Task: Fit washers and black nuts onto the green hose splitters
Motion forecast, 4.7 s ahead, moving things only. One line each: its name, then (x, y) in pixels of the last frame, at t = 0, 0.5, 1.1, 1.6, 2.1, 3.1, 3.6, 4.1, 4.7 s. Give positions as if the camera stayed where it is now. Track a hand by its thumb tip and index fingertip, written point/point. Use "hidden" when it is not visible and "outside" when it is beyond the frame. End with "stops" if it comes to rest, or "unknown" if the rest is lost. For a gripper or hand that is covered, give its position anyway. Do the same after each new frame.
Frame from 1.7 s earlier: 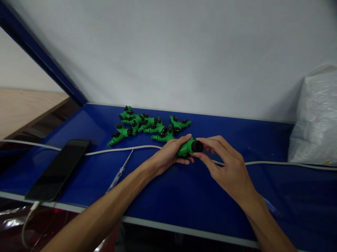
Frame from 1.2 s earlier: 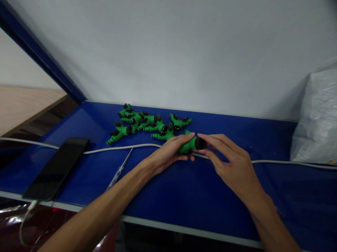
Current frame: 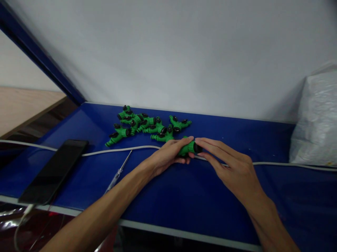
green Y hose splitter with black nut: (189, 148) (190, 148) (190, 147) (189, 148) (188, 152) (188, 157) (189, 157) (189, 158) (189, 155)
left hand: (197, 135)/(196, 151) (199, 137)/(195, 153) (197, 135)/(197, 150) (194, 136)/(197, 150) (195, 140)/(196, 154) (195, 144)/(199, 159) (195, 145)/(197, 158) (198, 144)/(197, 160) (199, 142)/(195, 160)
right hand: (202, 153)/(194, 144) (199, 154)/(195, 146) (206, 150)/(202, 145) (196, 157)/(199, 149) (193, 160)/(196, 150) (191, 165)/(193, 153) (189, 166)/(193, 154) (190, 166)/(195, 156) (192, 163)/(195, 154)

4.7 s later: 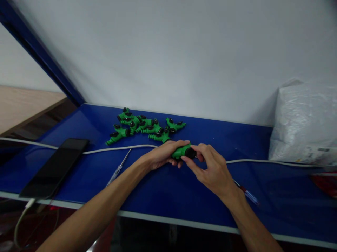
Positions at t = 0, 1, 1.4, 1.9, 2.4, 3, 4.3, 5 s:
green Y hose splitter with black nut: (183, 152) (181, 153) (182, 152) (183, 153) (184, 151) (192, 140) (188, 143) (190, 145)
left hand: (192, 141)/(189, 157) (192, 142)/(187, 157) (192, 140)/(192, 156) (191, 140)/(191, 156) (192, 138)/(190, 156) (185, 130)/(191, 128) (181, 133)/(188, 133) (184, 139)/(197, 138)
right hand: (185, 158)/(188, 150) (188, 159)/(186, 150) (187, 160)/(188, 148) (185, 159)/(187, 148) (185, 158)/(190, 149) (197, 147)/(203, 139) (192, 154)/(191, 146) (190, 154)/(200, 149)

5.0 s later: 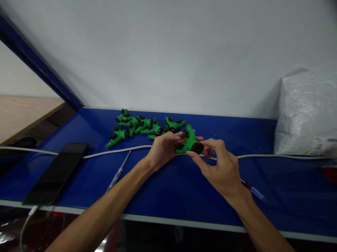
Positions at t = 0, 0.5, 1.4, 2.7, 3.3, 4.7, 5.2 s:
green Y hose splitter with black nut: (190, 143) (181, 150) (179, 157) (183, 144) (183, 141) (193, 132) (190, 137)
left hand: (183, 137)/(197, 135) (186, 134)/(193, 148) (190, 143)/(187, 159) (182, 128)/(187, 134) (185, 131)/(184, 128) (186, 141)/(191, 140) (175, 131)/(180, 134)
right hand: (190, 152)/(200, 147) (184, 161)/(184, 150) (181, 166)/(183, 158) (188, 153)/(191, 145) (193, 143)/(196, 150) (206, 134)/(208, 142) (197, 138)/(199, 137)

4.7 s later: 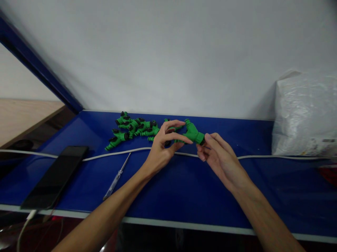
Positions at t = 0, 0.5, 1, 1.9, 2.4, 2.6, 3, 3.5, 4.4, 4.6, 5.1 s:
green Y hose splitter with black nut: (193, 134) (190, 139) (191, 140) (190, 148) (198, 142) (198, 144) (197, 143) (196, 140) (197, 142) (198, 140) (194, 139)
small white ring washer: hidden (155, 169) (155, 169) (195, 139) (197, 137) (196, 140) (195, 140) (199, 138) hidden hidden hidden
left hand: (186, 142)/(191, 141) (175, 133)/(180, 136) (176, 137)/(177, 139) (197, 136)/(189, 139) (198, 139)/(198, 138) (198, 140)/(198, 137) (197, 139)/(198, 138) (200, 148)/(201, 134) (199, 149)/(201, 138) (200, 149)/(198, 138) (196, 134)/(196, 128)
right hand: (205, 135)/(208, 143) (197, 139)/(199, 139) (192, 146)/(190, 142) (197, 152)/(196, 154) (201, 148)/(199, 136) (201, 146)/(194, 133) (200, 146)/(195, 132) (202, 147)/(200, 131) (201, 142)/(201, 131) (199, 141)/(201, 127) (196, 147)/(196, 128)

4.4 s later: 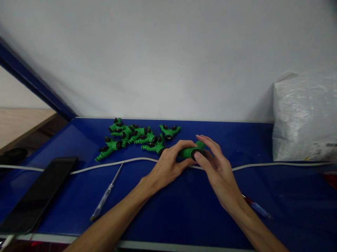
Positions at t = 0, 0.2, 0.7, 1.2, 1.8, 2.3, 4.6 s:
green Y hose splitter with black nut: (193, 151) (193, 150) (189, 149) (189, 149) (186, 150) (187, 144) (189, 151)
left hand: (195, 159)/(196, 147) (196, 159)/(193, 147) (191, 144)/(191, 136) (190, 145)/(192, 139) (185, 139)/(189, 145) (188, 144)/(186, 140) unknown
right hand: (196, 153)/(196, 139) (193, 152)/(197, 135) (191, 158)/(191, 136) (191, 158)/(191, 137) (190, 158)/(190, 141) (194, 154)/(193, 140) (193, 158)/(198, 155)

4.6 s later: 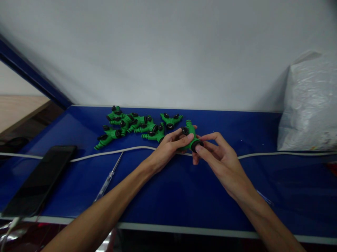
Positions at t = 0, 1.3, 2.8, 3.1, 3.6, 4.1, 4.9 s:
small white ring washer: hidden hidden (194, 142) (187, 139) (191, 148) hidden hidden
right hand: (196, 145)/(201, 144) (196, 147)/(191, 139) (196, 146)/(194, 140) (195, 148)/(193, 138) (193, 150)/(194, 145) (193, 151)/(197, 149) (191, 151)/(193, 144)

